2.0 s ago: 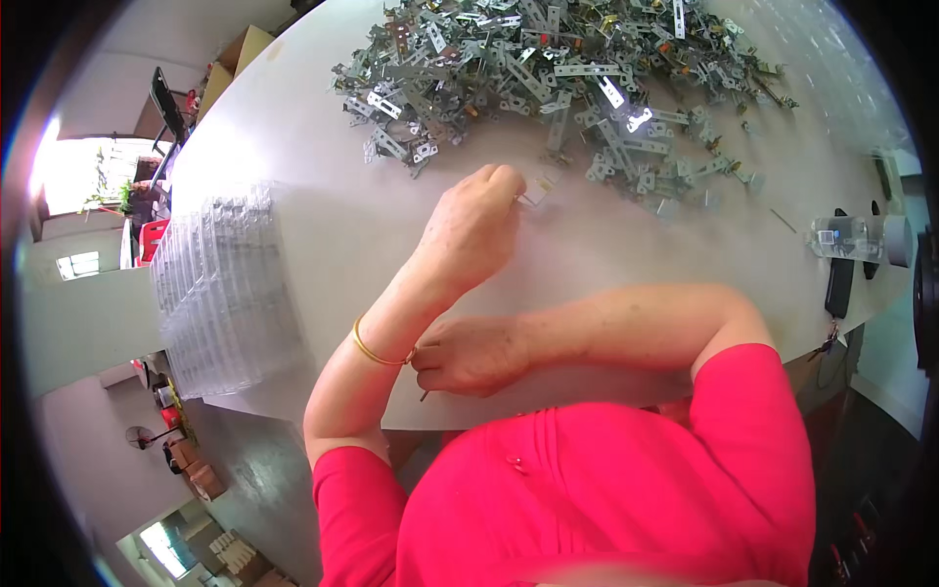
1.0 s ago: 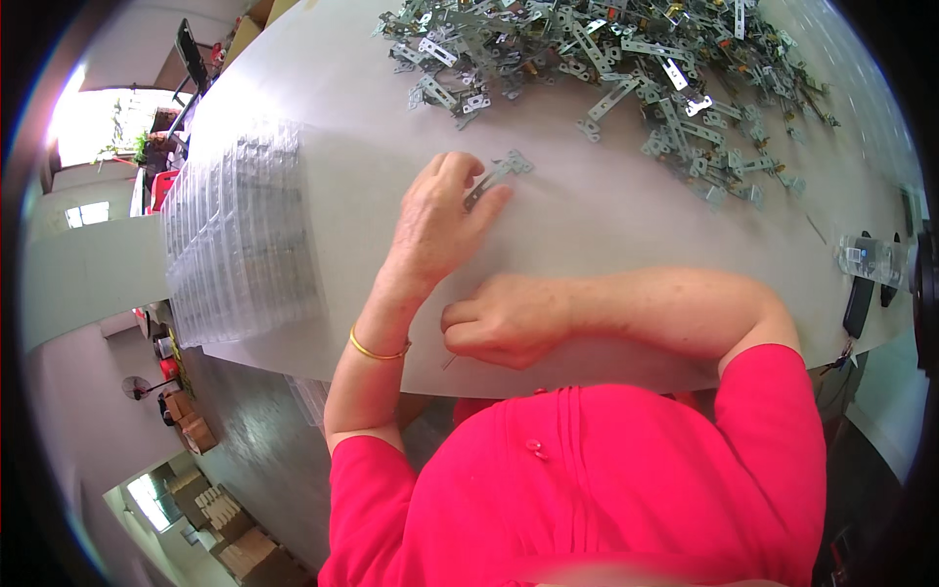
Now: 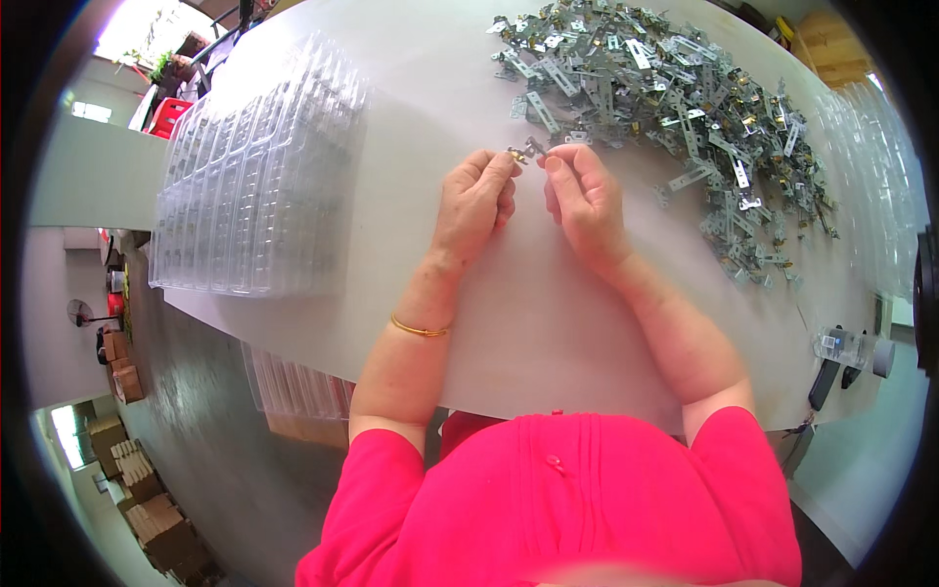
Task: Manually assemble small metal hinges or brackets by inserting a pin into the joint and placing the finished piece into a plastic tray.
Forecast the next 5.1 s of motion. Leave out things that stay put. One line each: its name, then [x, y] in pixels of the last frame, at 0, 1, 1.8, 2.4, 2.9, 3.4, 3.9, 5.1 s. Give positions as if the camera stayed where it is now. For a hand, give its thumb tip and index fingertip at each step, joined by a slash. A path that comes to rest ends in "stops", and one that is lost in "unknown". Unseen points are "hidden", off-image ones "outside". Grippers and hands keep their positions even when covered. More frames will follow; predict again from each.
slotted metal hinge bracket: [518, 157] [531, 180] [511, 160] [510, 160] [525, 175] [533, 185] [517, 178] [507, 169]
thin metal pin: [541, 153] [540, 167] [539, 155] [537, 156] [542, 165] [574, 147] [555, 156] [530, 166]
left hand: [504, 153]/[516, 174] [529, 182]/[516, 189] [493, 155]/[511, 174] [498, 155]/[509, 172] [517, 170]/[520, 186] [525, 179]/[527, 200] [495, 158]/[532, 181] [504, 167]/[524, 176]
right hand: [549, 161]/[544, 170] [548, 172]/[550, 167] [548, 167]/[546, 166] [547, 171]/[548, 165] [555, 166]/[538, 169] [579, 146]/[566, 149] [558, 168]/[556, 167] [540, 176]/[536, 177]

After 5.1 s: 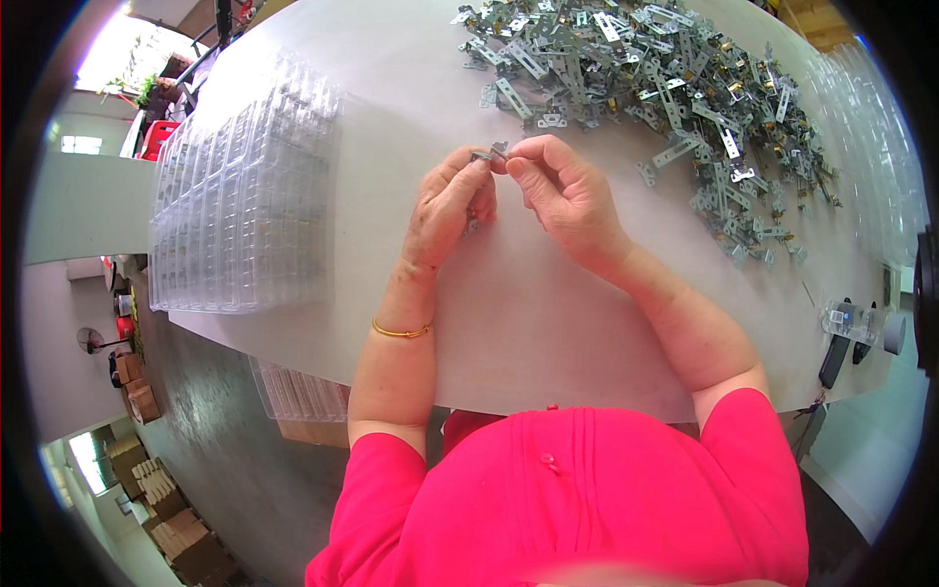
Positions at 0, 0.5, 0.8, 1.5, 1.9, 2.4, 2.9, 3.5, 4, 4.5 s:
slotted metal hinge bracket: [483, 161] [481, 161] [487, 165] [499, 175] [472, 173] [475, 165] [501, 174] [497, 164] [507, 160] [504, 147]
thin metal pin: [503, 156] [505, 155] [504, 155] [502, 159] [522, 131] [508, 151] [496, 156] [514, 136] [531, 129] [529, 128]
right hand: [514, 166]/[511, 167] [517, 166]/[517, 166] [516, 168]/[522, 162] [518, 164]/[521, 165] [529, 147]/[525, 148] [518, 161]/[522, 165] [522, 159]/[511, 164] [521, 147]/[517, 150] [541, 135]/[536, 137] [545, 137]/[544, 136]

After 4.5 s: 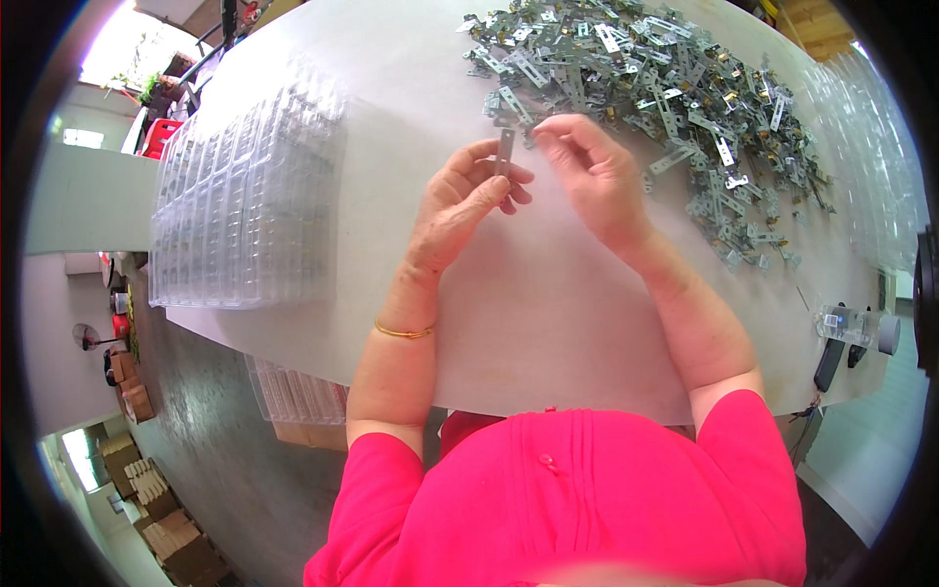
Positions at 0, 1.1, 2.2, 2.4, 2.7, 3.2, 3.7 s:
slotted metal hinge bracket: [505, 153] [498, 154] [511, 140] [477, 135] [453, 98] [177, 153] [203, 142]
thin metal pin: [530, 135] [519, 153] [558, 132] [533, 154] [533, 163] [532, 168] [533, 171]
left hand: [505, 178]/[510, 147] [503, 181]/[495, 139] [506, 164]/[495, 155] [478, 147]/[471, 142] [436, 154]/[426, 135] [169, 159]/[169, 166] [199, 151]/[196, 157]
right hand: [544, 144]/[544, 143] [534, 163]/[539, 163] [566, 136]/[561, 134] [544, 162]/[543, 164] [540, 167]/[539, 169] [540, 170]/[542, 173] [540, 177]/[540, 178]

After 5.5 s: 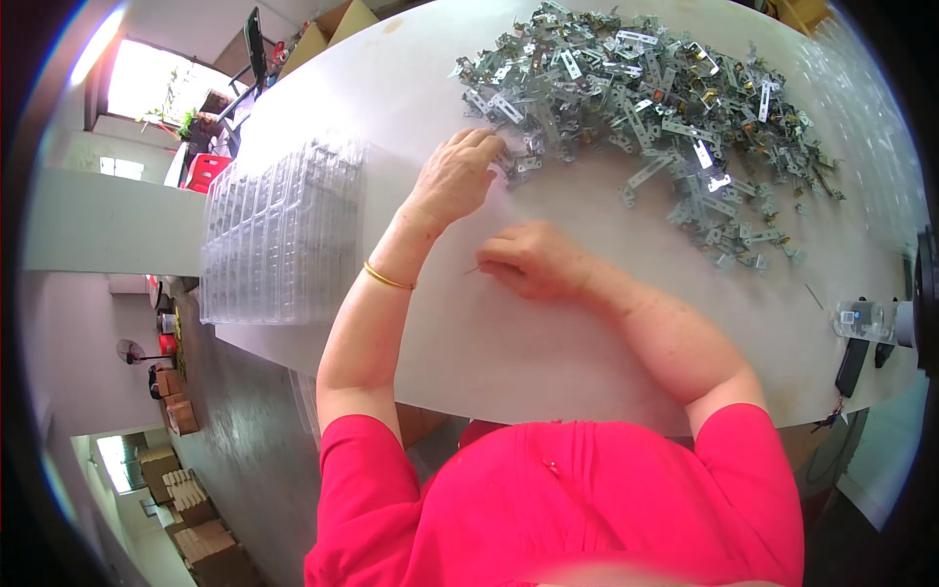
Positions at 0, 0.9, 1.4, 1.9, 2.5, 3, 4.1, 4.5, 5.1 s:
slotted metal hinge bracket: [502, 158] [477, 134] [456, 169] [488, 192] [481, 196] [489, 202] [482, 202] [472, 195] [486, 206]
thin metal pin: [472, 270] [474, 242] [498, 185] [503, 182] [500, 189] [496, 194] [515, 173] [496, 190] [496, 196]
left hand: [485, 172]/[502, 140] [470, 138]/[483, 124] [447, 154]/[460, 157] [478, 195]/[489, 206] [475, 198]/[474, 206] [483, 207]/[479, 210] [473, 203]/[481, 212] [459, 197]/[473, 208] [475, 211]/[475, 219]
right hand: [490, 268]/[493, 265] [491, 250]/[489, 244] [506, 200]/[505, 199] [514, 192]/[513, 193] [512, 202]/[514, 197] [510, 203]/[506, 195] [524, 177]/[525, 180] [503, 200]/[504, 200] [511, 196]/[506, 198]

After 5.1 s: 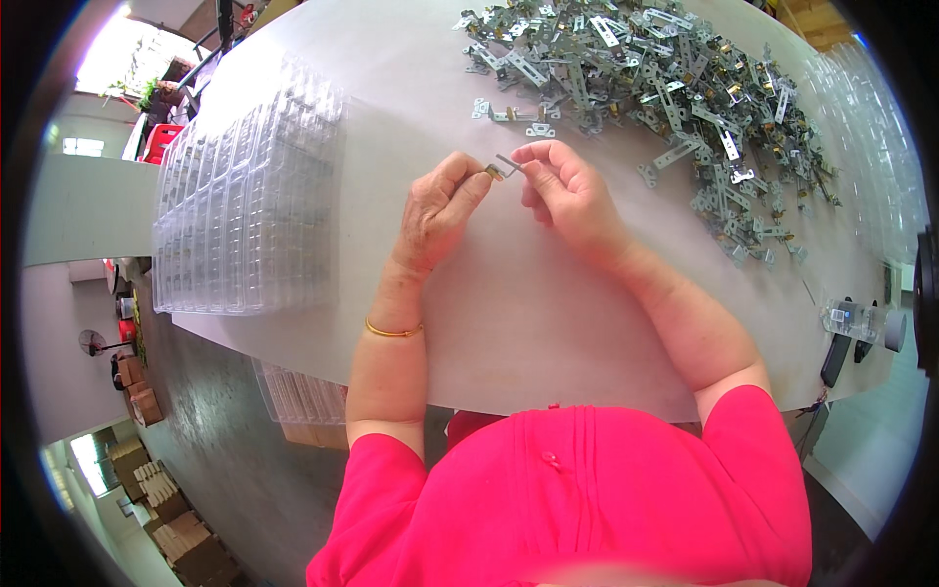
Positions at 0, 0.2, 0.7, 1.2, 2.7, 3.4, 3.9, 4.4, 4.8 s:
slotted metal hinge bracket: [494, 172] [502, 180] [513, 191] [493, 188] [490, 159] [526, 188] [475, 161] [483, 160] [511, 178]
thin metal pin: [508, 161] [512, 166] [552, 175] [518, 183] [509, 158] [519, 149] [512, 150] [510, 155] [501, 156]
left hand: [482, 176]/[480, 185] [490, 182]/[483, 189] [504, 190]/[503, 205] [478, 170]/[501, 190] [482, 160]/[492, 181] [517, 188]/[509, 189] [464, 151]/[482, 177] [471, 157]/[485, 181] [498, 181]/[493, 192]
right hand: [527, 162]/[519, 164] [529, 159]/[513, 168] [546, 144]/[539, 153] [525, 180]/[524, 178] [518, 168]/[522, 169] [525, 163]/[528, 161] [522, 160]/[523, 168] [521, 163]/[523, 170] [530, 157]/[514, 166]

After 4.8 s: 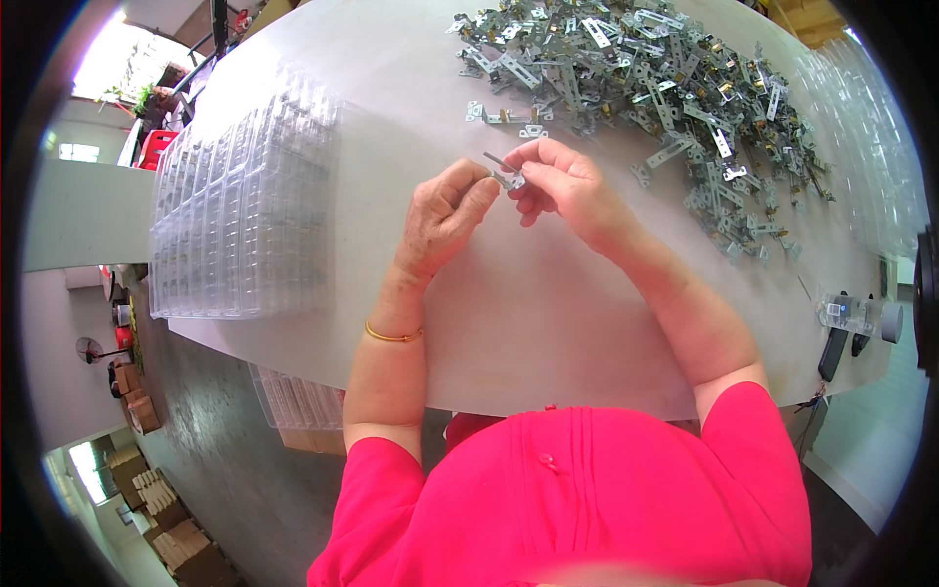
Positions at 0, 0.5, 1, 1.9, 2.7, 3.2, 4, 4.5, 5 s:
slotted metal hinge bracket: [505, 181] [496, 172] [514, 175] [500, 153] [511, 168] [527, 167] [310, 98] [172, 237] [189, 236]
thin metal pin: [494, 158] [513, 138] [524, 133] [509, 169] [516, 131] [545, 135] [531, 148] [524, 156] [523, 157]
left hand: [492, 183]/[486, 194] [499, 184]/[491, 184] [499, 199]/[519, 174] [503, 186]/[495, 140] [502, 203]/[518, 170] [522, 189]/[512, 169] [316, 146]/[306, 132] [175, 250]/[175, 250] [190, 242]/[189, 245]
right hand: [523, 159]/[508, 168] [524, 149]/[516, 149] [533, 139]/[526, 144] [523, 176]/[522, 172] [533, 140]/[528, 140] [554, 142]/[547, 141] [541, 156]/[535, 158] [535, 167]/[532, 166] [534, 167]/[531, 167]

